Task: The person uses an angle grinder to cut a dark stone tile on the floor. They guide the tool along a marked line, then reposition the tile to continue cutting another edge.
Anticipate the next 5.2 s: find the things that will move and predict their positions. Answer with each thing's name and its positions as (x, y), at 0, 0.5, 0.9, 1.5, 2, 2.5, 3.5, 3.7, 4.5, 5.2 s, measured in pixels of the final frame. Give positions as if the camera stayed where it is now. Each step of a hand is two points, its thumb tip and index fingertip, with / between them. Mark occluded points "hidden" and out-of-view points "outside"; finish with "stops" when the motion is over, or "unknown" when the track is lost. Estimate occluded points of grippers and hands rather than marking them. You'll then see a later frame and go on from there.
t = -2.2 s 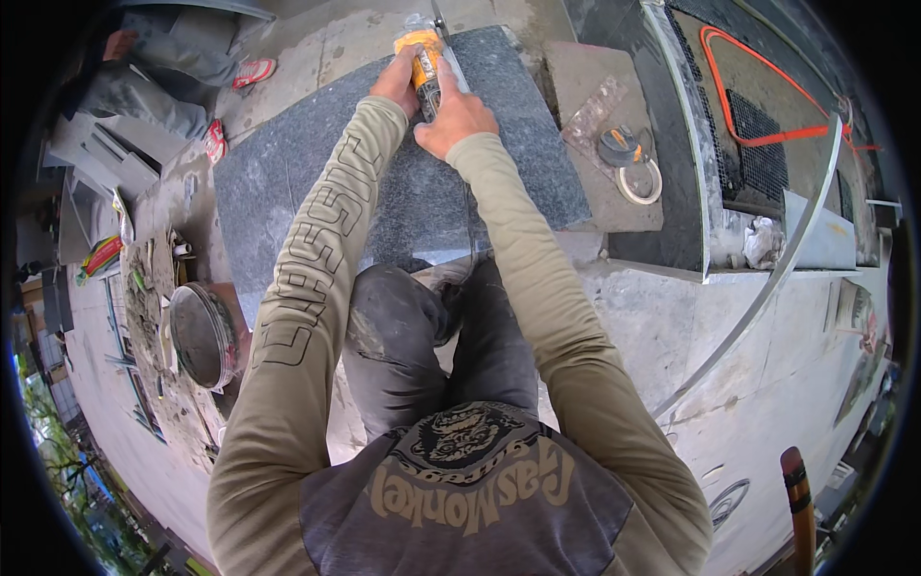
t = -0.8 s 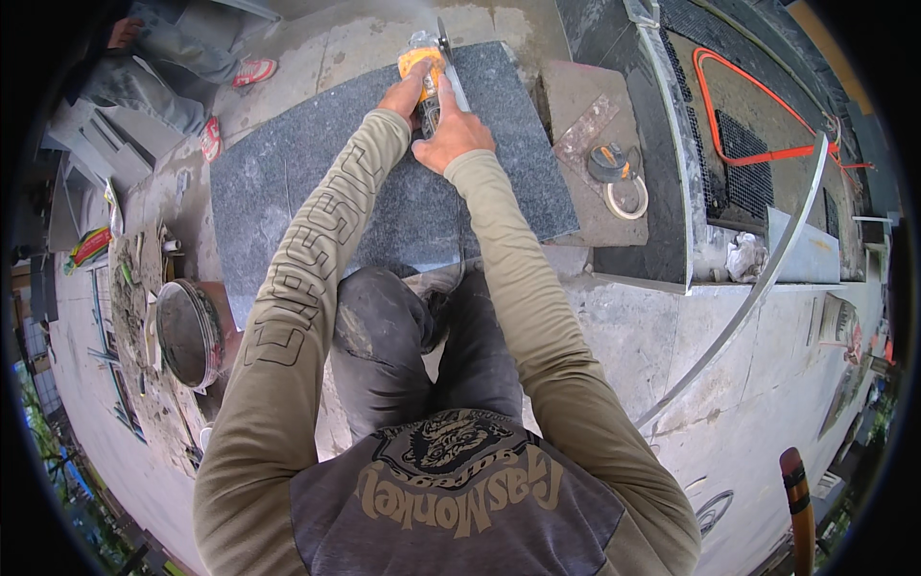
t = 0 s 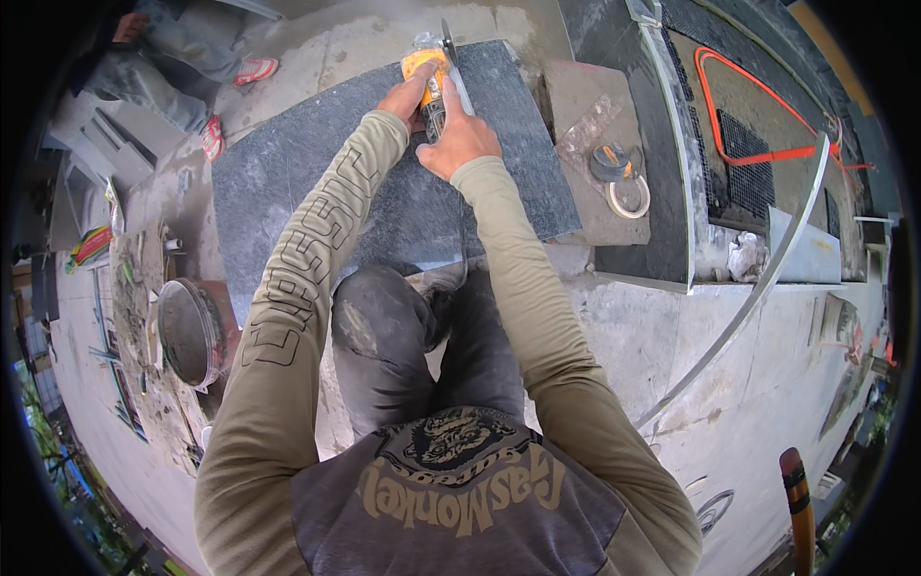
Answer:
right hand: (429, 152)/(456, 83) (431, 152)/(456, 84) (428, 142)/(453, 76) (433, 154)/(445, 85) (427, 144)/(441, 77) (433, 155)/(445, 86) (434, 161)/(446, 90) (433, 152)/(446, 84) (437, 172)/(445, 101) (431, 156)/(442, 89)

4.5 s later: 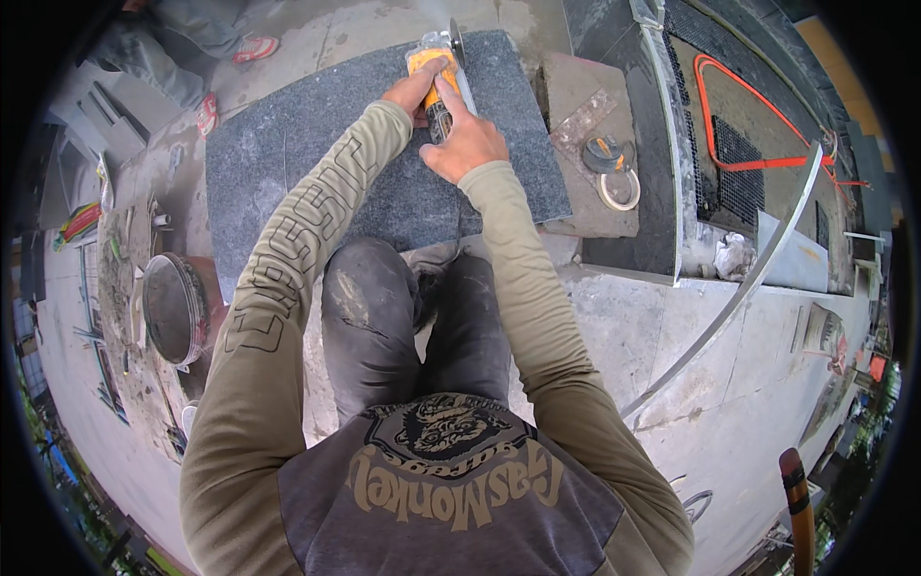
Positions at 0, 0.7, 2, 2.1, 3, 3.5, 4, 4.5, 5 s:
left hand: (445, 59)/(446, 76) (439, 53)/(442, 71) (443, 57)/(448, 71) (444, 54)/(449, 68) (443, 55)/(451, 72) (449, 69)/(453, 83) (443, 56)/(446, 73) (450, 69)/(452, 82) (450, 78)/(451, 90)
right hand: (433, 151)/(445, 84) (428, 136)/(443, 72) (431, 142)/(445, 74) (429, 138)/(444, 71) (429, 138)/(446, 73) (437, 159)/(454, 88) (430, 140)/(446, 75) (435, 161)/(452, 91) (440, 173)/(455, 101)

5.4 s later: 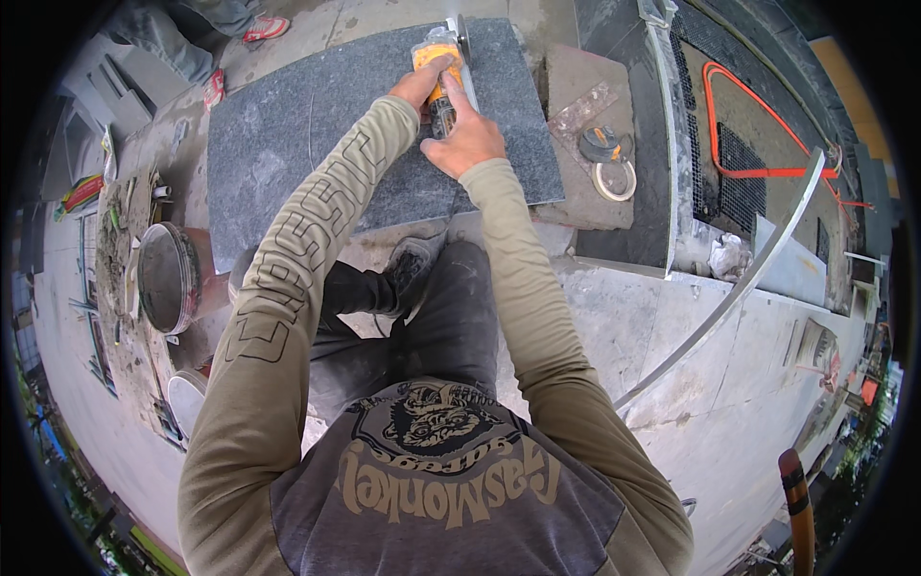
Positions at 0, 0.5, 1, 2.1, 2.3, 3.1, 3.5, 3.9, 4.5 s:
right hand: (431, 146)/(453, 78) (425, 128)/(447, 66) (432, 149)/(456, 81) (427, 127)/(451, 65) (425, 122)/(450, 62) (434, 159)/(457, 91) (428, 138)/(450, 73) (429, 147)/(452, 80) (430, 164)/(454, 94)

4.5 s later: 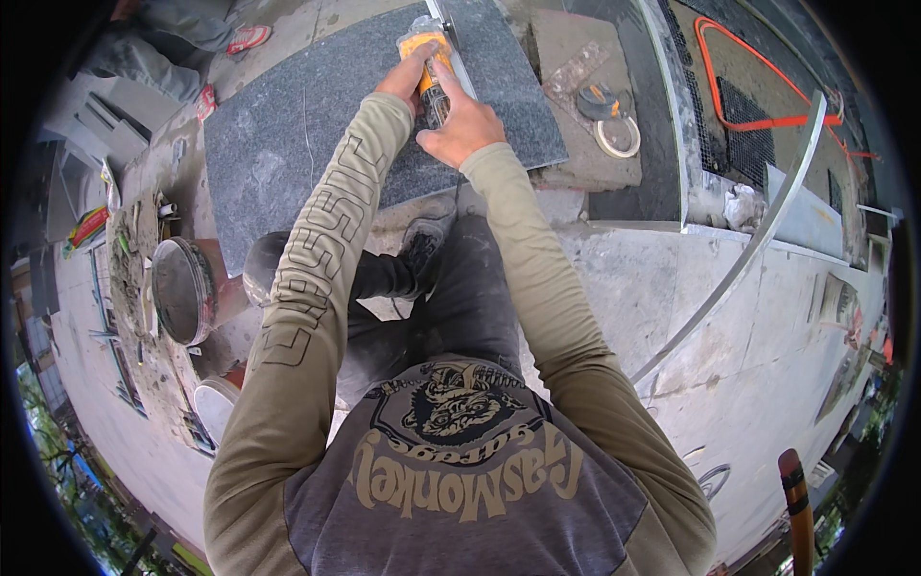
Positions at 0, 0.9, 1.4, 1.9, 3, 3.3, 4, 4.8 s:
right hand: (428, 139)/(443, 68) (432, 143)/(443, 71) (426, 117)/(436, 52) (433, 147)/(444, 73) (435, 153)/(446, 79) (432, 140)/(442, 69) (432, 146)/(444, 73) (429, 132)/(438, 65)

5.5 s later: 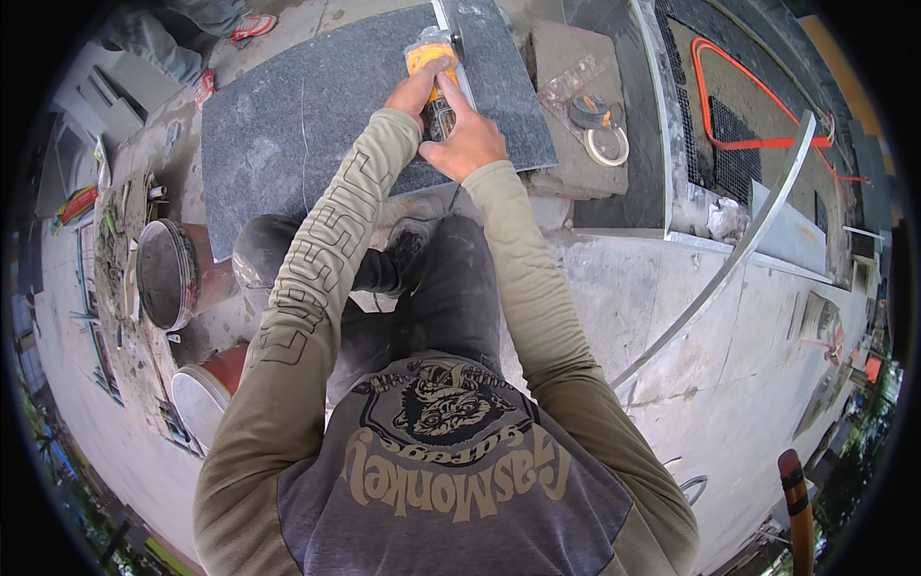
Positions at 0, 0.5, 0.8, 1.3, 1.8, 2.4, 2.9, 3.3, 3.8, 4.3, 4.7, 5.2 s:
right hand: (428, 147)/(447, 76) (434, 156)/(450, 87) (429, 146)/(448, 76) (425, 125)/(441, 61) (430, 151)/(448, 80) (435, 164)/(452, 91) (429, 150)/(448, 80) (424, 133)/(443, 65) (438, 170)/(463, 92) (433, 145)/(454, 73) (429, 132)/(450, 63) (436, 171)/(458, 95)

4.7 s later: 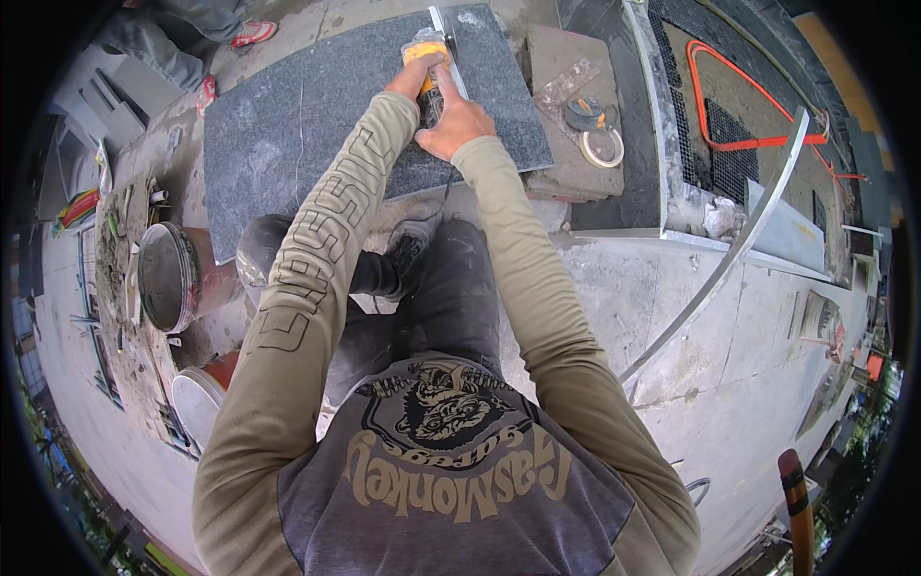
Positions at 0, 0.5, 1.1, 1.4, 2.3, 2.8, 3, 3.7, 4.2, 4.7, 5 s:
yellow and black angle grinder: (429, 78) (436, 102) (438, 109) (436, 101) (438, 103) (440, 113) (437, 105) (434, 95) (440, 119) (439, 114) (436, 104)
left hand: (437, 53)/(445, 62) (446, 75)/(451, 82) (447, 82)/(455, 91) (445, 74)/(453, 83) (448, 76)/(450, 82) (451, 84)/(456, 93) (449, 78)/(454, 86) (445, 68)/(451, 78) (450, 90)/(457, 100) (451, 86)/(457, 95) (446, 76)/(454, 86)
right hand: (427, 137)/(447, 69) (434, 174)/(454, 100) (436, 183)/(456, 108) (434, 169)/(454, 97) (434, 171)/(457, 99) (438, 186)/(457, 111) (434, 178)/(453, 105) (431, 161)/(452, 91) (437, 194)/(458, 118) (437, 186)/(457, 112) (435, 173)/(454, 101)

